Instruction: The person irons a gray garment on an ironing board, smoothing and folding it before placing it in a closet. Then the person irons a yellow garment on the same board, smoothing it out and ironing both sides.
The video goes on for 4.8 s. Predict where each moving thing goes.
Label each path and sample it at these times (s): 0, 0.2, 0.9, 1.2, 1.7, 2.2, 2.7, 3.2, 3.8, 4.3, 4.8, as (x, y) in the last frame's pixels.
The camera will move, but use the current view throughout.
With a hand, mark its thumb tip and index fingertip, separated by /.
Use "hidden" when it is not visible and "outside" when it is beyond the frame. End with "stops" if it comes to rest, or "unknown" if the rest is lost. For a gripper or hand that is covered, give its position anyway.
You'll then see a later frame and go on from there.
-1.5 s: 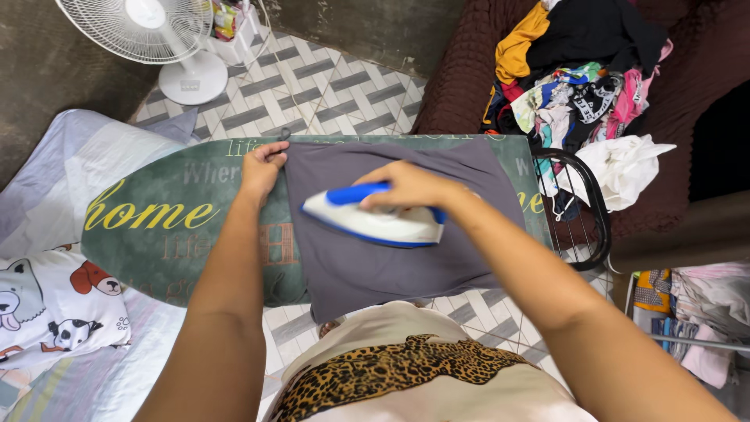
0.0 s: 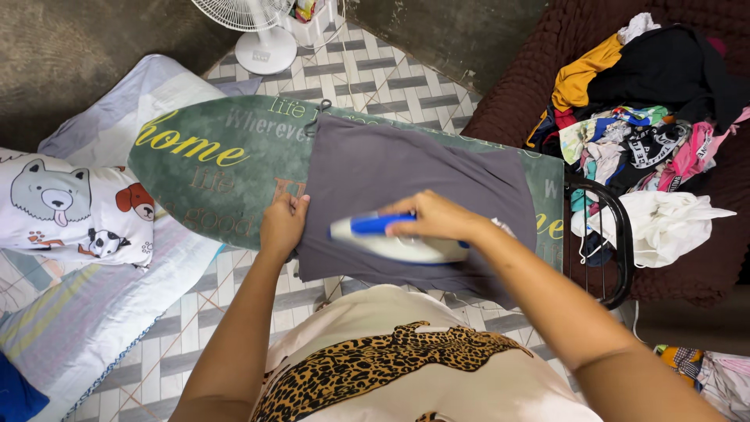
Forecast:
blue and white iron: (401, 239) (416, 214) (434, 196) (397, 195) (528, 199) (510, 227) (468, 244) (435, 221) (409, 218) (533, 222) (515, 219)
gray camisole top: (412, 193) (399, 228) (404, 209) (410, 214) (405, 202) (411, 184) (418, 180) (417, 175) (416, 175) (429, 186) (429, 186)
left hand: (306, 196)/(297, 210) (303, 182)/(295, 195) (299, 177)/(295, 188) (300, 173)/(293, 181) (300, 167)/(280, 172) (307, 140)/(295, 144) (305, 164)/(297, 175) (302, 166)/(296, 181) (300, 166)/(293, 181) (348, 172)/(345, 153) (414, 222)/(410, 182)
right hand: (388, 236)/(378, 217) (411, 197)/(405, 183) (419, 182)/(416, 168) (383, 184)/(381, 170) (530, 187)/(528, 172) (507, 219)/(501, 203) (463, 250)/(451, 227) (428, 211)/(429, 191) (394, 208)/(394, 188) (535, 215)/(532, 196) (510, 211)/(508, 191)

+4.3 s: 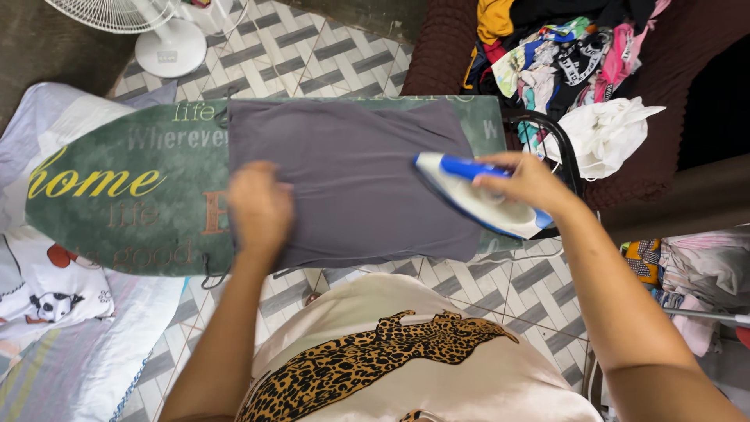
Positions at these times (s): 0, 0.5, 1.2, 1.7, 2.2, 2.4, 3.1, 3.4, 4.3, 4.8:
blue and white iron: (478, 193) (460, 194) (474, 182) (481, 211) (468, 164) (453, 173) (455, 177) (459, 171) (405, 150) (389, 148)
gray camisole top: (354, 182) (354, 182) (354, 182) (374, 185) (368, 188) stops
left hand: (284, 188)/(274, 169) (367, 219)/(353, 181) (378, 172)/(372, 157) (434, 125)/(430, 121) (390, 165)/(389, 136) (370, 171)/(356, 135) (367, 185)/(342, 129) (344, 162)/(334, 130) (325, 151)/(322, 126) (326, 156)/(321, 121)
right hand: (477, 186)/(473, 166) (452, 188)/(448, 168) (474, 155)/(480, 148) (486, 201)/(490, 181) (468, 137)/(477, 129) (453, 152)/(452, 141) (456, 156)/(455, 144) (460, 150)/(462, 141) (394, 135)/(391, 120) (379, 134)/(378, 116)

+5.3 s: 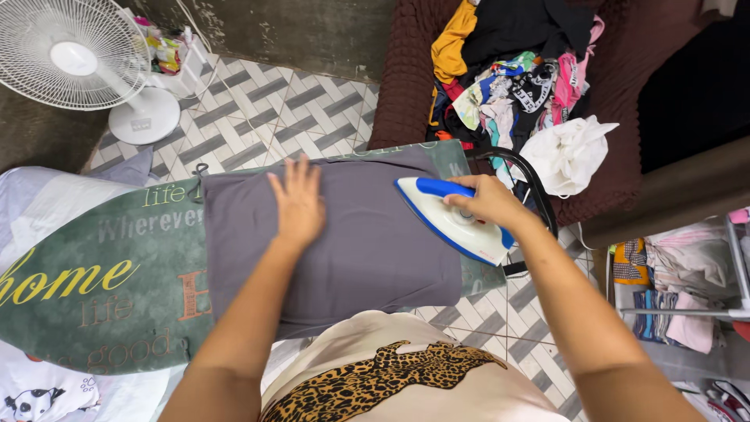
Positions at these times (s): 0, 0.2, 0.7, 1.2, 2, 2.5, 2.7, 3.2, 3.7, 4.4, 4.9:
blue and white iron: (455, 217) (463, 200) (460, 236) (436, 223) (442, 265) (545, 202) (566, 141) (550, 145) (556, 142) (542, 149) (542, 149)
gray camisole top: (335, 240) (335, 240) (335, 240) (335, 240) (335, 240) (335, 240) (335, 240) (335, 240) (335, 240) (344, 208) (335, 199)
left hand: (320, 201)/(317, 168) (369, 236)/(361, 201) (373, 243)/(345, 191) (352, 262)/(321, 205) (335, 233)/(326, 201) (364, 217)/(342, 184) (421, 231)/(407, 191) (442, 238)/(431, 198) (437, 234)/(434, 194) (320, 295)/(312, 249) (243, 249)/(246, 233)
right hand: (447, 199)/(450, 181) (453, 180)/(458, 167) (450, 227)/(436, 204) (422, 212)/(414, 192) (434, 267)/(416, 242) (539, 180)/(539, 178) (566, 150)/(575, 141) (535, 181)/(551, 164) (534, 179)/(579, 164) (444, 240)/(441, 232) (499, 177)/(498, 170)

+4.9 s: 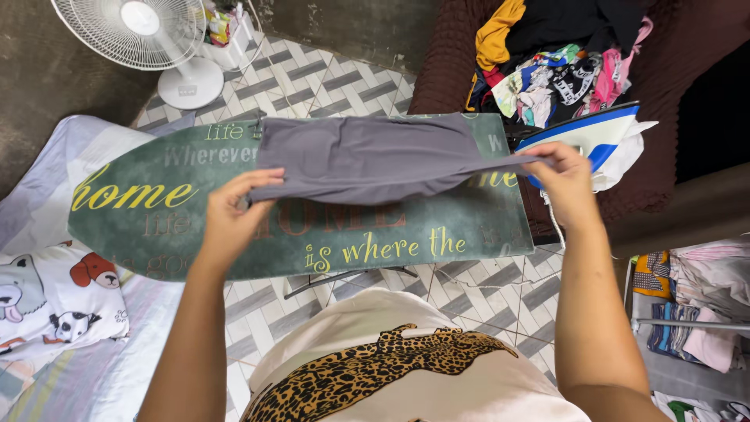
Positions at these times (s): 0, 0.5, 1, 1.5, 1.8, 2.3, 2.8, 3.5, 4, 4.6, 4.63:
blue and white iron: (582, 143) (582, 143) (582, 143) (582, 143) (582, 143) (582, 143) (582, 143) (582, 143) (563, 135) (468, 174) (464, 174)
gray camisole top: (369, 158) (416, 189) (390, 226) (382, 212) (376, 202) (385, 188) (394, 176) (371, 204) stops
left hand: (274, 198)/(279, 182) (254, 126)/(271, 135) (299, 147)/(293, 154) (282, 132)/(275, 139) (304, 139)/(298, 121) (329, 193)/(324, 167) (389, 261)/(395, 228) (390, 261)/(406, 229) (456, 216)/(460, 175) (390, 206)/(373, 167) (388, 208)/(371, 169)
right hand: (528, 165)/(529, 157) (587, 97)/(588, 97) (488, 141)/(488, 145) (466, 120)/(471, 123) (442, 128)/(456, 108) (483, 175)/(495, 167) (506, 233)/(517, 227) (463, 210)/(489, 176) (545, 160)/(569, 159) (458, 174)/(456, 153) (455, 171)/(454, 150)

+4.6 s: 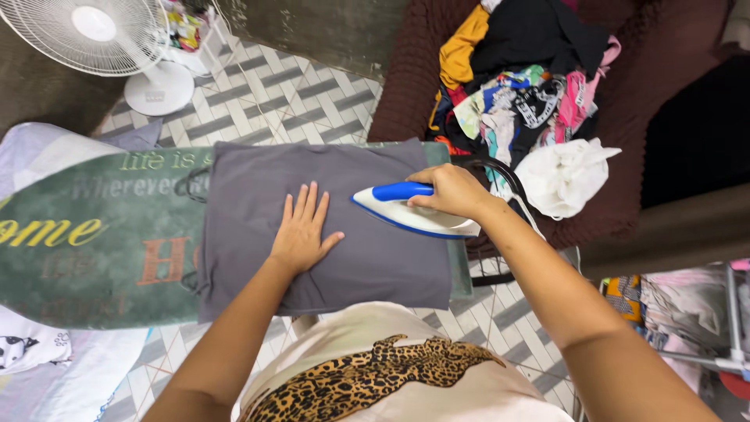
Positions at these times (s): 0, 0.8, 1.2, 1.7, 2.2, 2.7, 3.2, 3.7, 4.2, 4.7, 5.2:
blue and white iron: (412, 210) (385, 198) (426, 199) (447, 174) (432, 165) (427, 171) (422, 168) (457, 200) (434, 205) (399, 189) (358, 191)
gray camisole top: (326, 230) (326, 230) (326, 230) (326, 230) (326, 230) (329, 235) (330, 235) (335, 221) (340, 222) (336, 237) (336, 237)
left hand: (345, 234)/(329, 192) (342, 240)/(312, 196) (338, 202)/(325, 176) (339, 179)/(349, 163) (342, 183)/(337, 166) (335, 165)/(332, 165) (333, 171)/(334, 161) (373, 154)/(365, 150) (372, 142)/(380, 146) (271, 140)/(263, 127) (235, 167)/(219, 167)
right hand: (412, 200)/(412, 177) (389, 193)/(389, 174) (428, 194)/(432, 174) (450, 176)/(451, 153) (433, 168)/(427, 148) (428, 170)/(423, 152) (420, 164)/(421, 147) (458, 204)/(460, 182) (430, 206)/(433, 186) (395, 183)/(396, 165) (360, 186)/(361, 165)

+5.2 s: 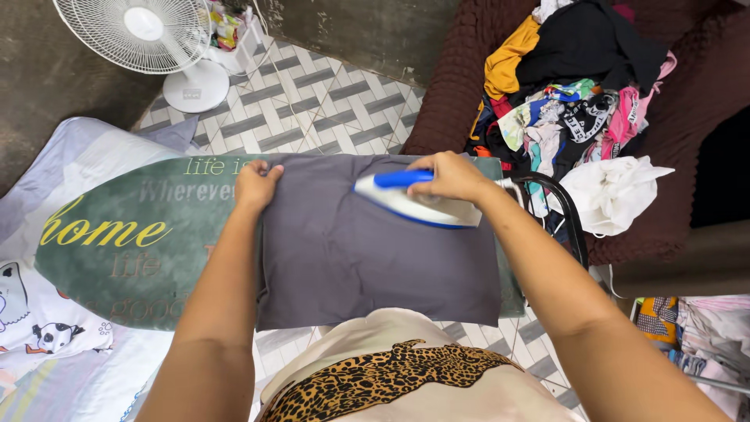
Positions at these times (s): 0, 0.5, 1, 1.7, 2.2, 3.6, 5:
blue and white iron: (417, 199) (417, 187) (389, 203) (373, 193) (356, 195) (354, 194) (494, 219)
left hand: (281, 170)/(265, 169) (273, 174)/(274, 167) (282, 176)/(285, 170) (289, 183)/(289, 165) (286, 185)/(291, 163) (278, 191)/(287, 162) (264, 224)/(265, 227)
right hand: (411, 193)/(411, 173) (407, 180)/(407, 163) (379, 196)/(377, 177) (363, 181)/(369, 166) (343, 187)/(344, 172) (343, 188)/(341, 168) (490, 209)/(490, 192)

